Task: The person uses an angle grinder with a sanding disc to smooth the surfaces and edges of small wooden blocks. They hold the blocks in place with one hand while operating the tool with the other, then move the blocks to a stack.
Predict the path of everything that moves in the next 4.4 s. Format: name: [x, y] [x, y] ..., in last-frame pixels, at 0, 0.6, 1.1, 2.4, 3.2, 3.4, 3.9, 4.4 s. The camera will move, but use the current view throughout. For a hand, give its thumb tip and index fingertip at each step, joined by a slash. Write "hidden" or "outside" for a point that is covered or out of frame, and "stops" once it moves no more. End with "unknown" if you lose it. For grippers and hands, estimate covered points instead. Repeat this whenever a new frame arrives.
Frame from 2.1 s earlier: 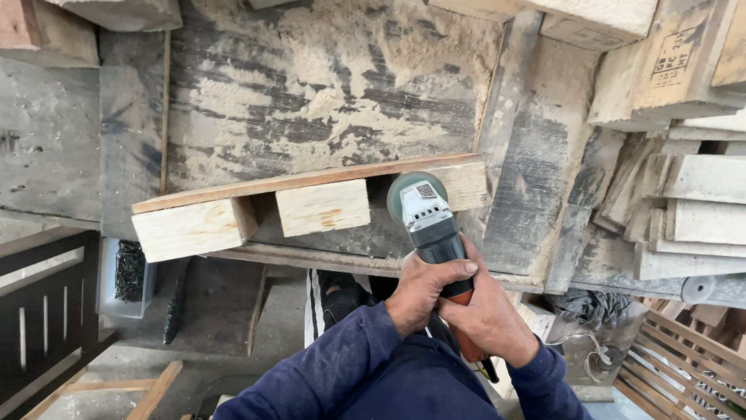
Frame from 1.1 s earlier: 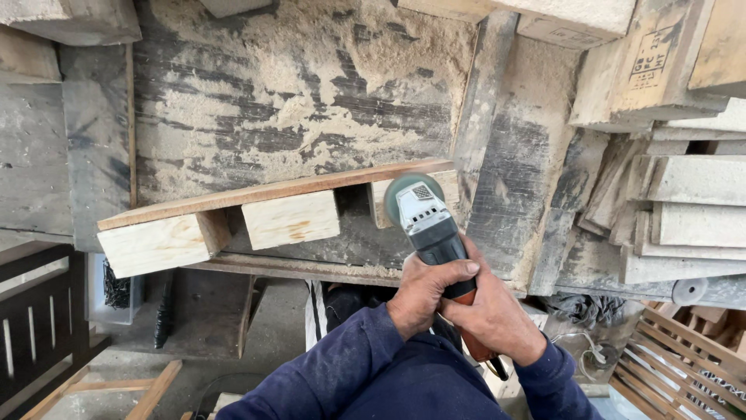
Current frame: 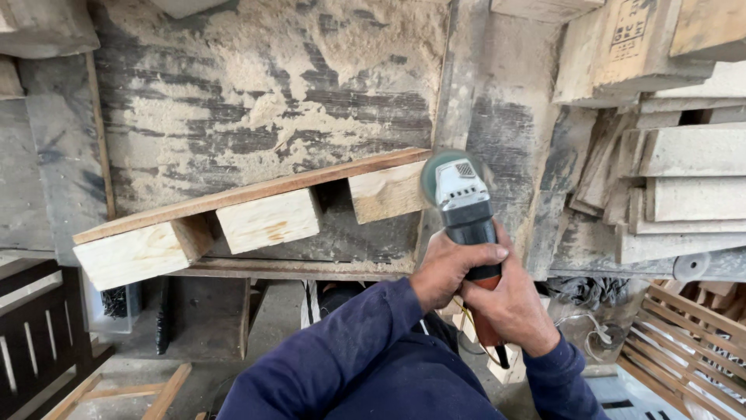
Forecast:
angle grinder with sanding disc: [471, 230] [408, 256] [445, 256] [452, 246] [509, 255] [475, 255] [446, 252] [467, 248]
left hand: [499, 253]/[498, 240] [439, 275]/[431, 256] [476, 276]/[468, 259] [483, 266]/[478, 249] [538, 275]/[533, 264] [503, 280]/[495, 262] [479, 274]/[474, 258] [498, 267]/[488, 245]
right hand: [463, 286]/[484, 221] [411, 315]/[426, 240] [442, 311]/[464, 240] [451, 301]/[471, 225] [495, 301]/[526, 242] [467, 310]/[492, 246] [444, 312]/[448, 243] [458, 296]/[480, 229]

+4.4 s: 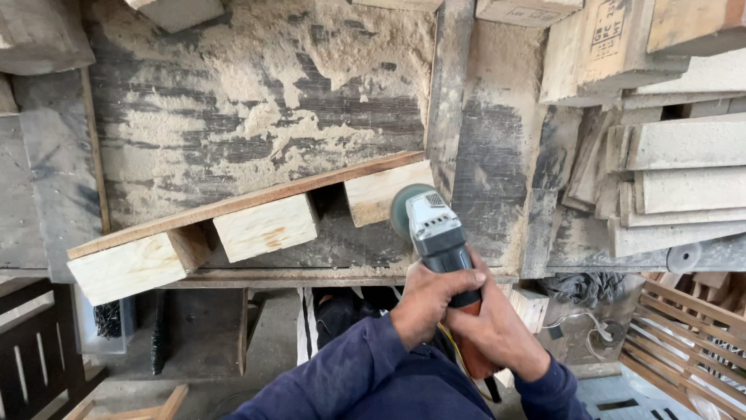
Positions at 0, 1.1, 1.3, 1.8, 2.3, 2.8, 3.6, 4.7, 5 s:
angle grinder with sanding disc: [448, 258] [392, 267] [386, 276] [387, 280] [376, 276] [402, 279] [461, 271] [431, 270] [449, 270]
left hand: [479, 275]/[468, 254] [422, 286]/[415, 270] [418, 292]/[412, 279] [415, 293]/[411, 276] [411, 299]/[406, 284] [430, 298]/[426, 282] [492, 291]/[485, 275] [463, 291]/[456, 273] [483, 292]/[475, 272]
right hand: [441, 307]/[460, 238] [399, 329]/[406, 252] [394, 334]/[406, 256] [391, 336]/[399, 259] [387, 340]/[397, 264] [405, 334]/[417, 264] [455, 320]/[480, 256] [434, 330]/[450, 254] [453, 326]/[473, 250]

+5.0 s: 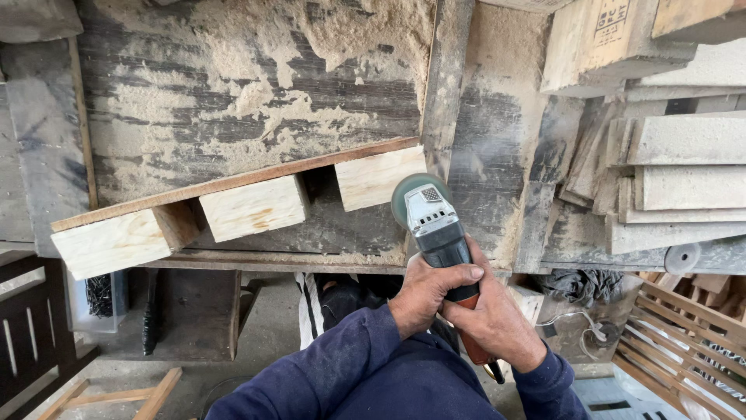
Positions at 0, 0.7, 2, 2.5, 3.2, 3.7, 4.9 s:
angle grinder with sanding disc: [444, 250] [453, 251] [442, 249] [420, 243] [462, 245] [459, 226] [386, 266]
left hand: [476, 272]/[470, 253] [482, 274]/[478, 258] [471, 273]/[468, 255] [448, 268]/[443, 251] [493, 268]/[490, 254] [487, 242]/[482, 234] [416, 283]/[412, 266]
right hand: [445, 306]/[469, 231] [441, 303]/[475, 232] [439, 304]/[469, 232] [416, 303]/[441, 228] [457, 298]/[485, 230] [455, 282]/[475, 213] [391, 323]/[407, 245]

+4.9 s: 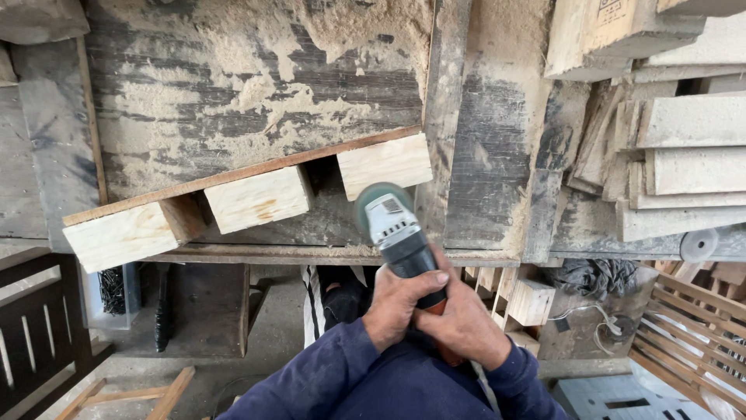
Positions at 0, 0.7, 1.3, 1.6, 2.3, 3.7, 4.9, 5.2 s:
angle grinder with sanding disc: [410, 258] [476, 248] [419, 205] [390, 196] [392, 194] [366, 196] [135, 197] [144, 187]
wooden slat with three blocks: [256, 195] [256, 195] [256, 195] [212, 157] [138, 130] [211, 97] [253, 131] [253, 131]
left hand: [440, 275]/[435, 259] [499, 281]/[494, 257] [349, 236]/[318, 186] [280, 190]/[270, 121] [104, 113]/[156, 104] [231, 131]/[190, 56] [156, 194]/[165, 184] [170, 188]/[182, 180]
right hand: [414, 313]/[431, 239] [450, 291]/[483, 246] [394, 229]/[414, 198] [361, 223]/[374, 196] [365, 217]/[373, 197] [341, 223]/[360, 195] [131, 228]/[145, 179] [142, 225]/[163, 176]

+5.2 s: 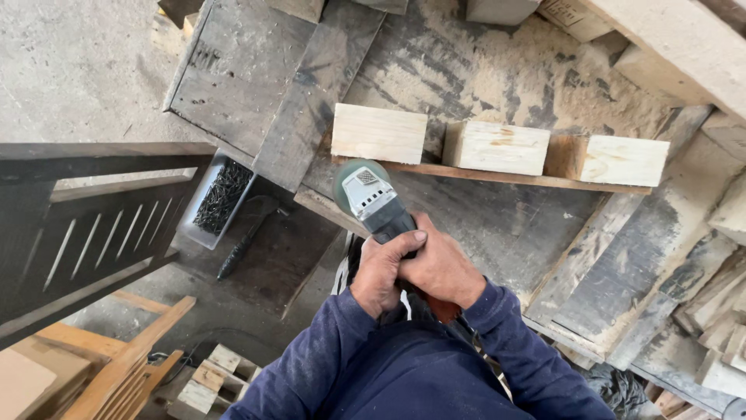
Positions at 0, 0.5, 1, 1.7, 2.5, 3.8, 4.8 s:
angle grinder with sanding disc: [390, 224] [439, 252] [483, 281] [524, 302] [603, 311] [630, 332] [616, 362]
wooden slat with three blocks: [499, 152] [499, 152] [499, 152] [499, 152] [499, 152] [499, 152] [505, 236]
left hand: [418, 236]/[415, 226] [466, 265]/[461, 254] [510, 301]/[504, 288] [551, 323]/[544, 311] [625, 336]/[614, 319] [551, 384]/[558, 336] [493, 260]/[533, 197]
right hand: [393, 263]/[404, 217] [439, 286]/[453, 248] [479, 317]/[492, 274] [520, 335]/[533, 299] [596, 341]/[607, 309] [622, 341]/[597, 323] [604, 368]/[601, 349]

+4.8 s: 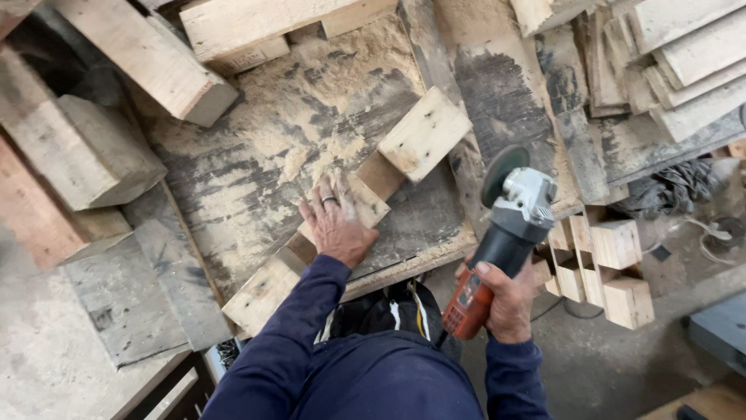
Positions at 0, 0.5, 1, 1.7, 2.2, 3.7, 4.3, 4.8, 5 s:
angle grinder with sanding disc: [502, 247] [584, 271] [575, 318] [612, 387] [609, 416] [523, 341] [522, 336] [523, 333] [526, 330]
wooden slat with three blocks: [346, 211] [404, 206] [412, 174] [407, 175] [407, 175] [414, 174] [413, 172] stops
left hand: [375, 231]/[334, 166] [429, 227]/[435, 172] [450, 265]/[466, 204] outside/[546, 395] outside [532, 218]/[507, 224] [530, 219]/[506, 221] stops
right hand: [482, 265]/[490, 243] [562, 292]/[568, 261] [559, 333]/[554, 310] [614, 397]/[599, 373] [599, 414]/[578, 394] [518, 345]/[513, 331] [518, 340]/[506, 329] [520, 335]/[509, 325] [521, 336]/[512, 322]

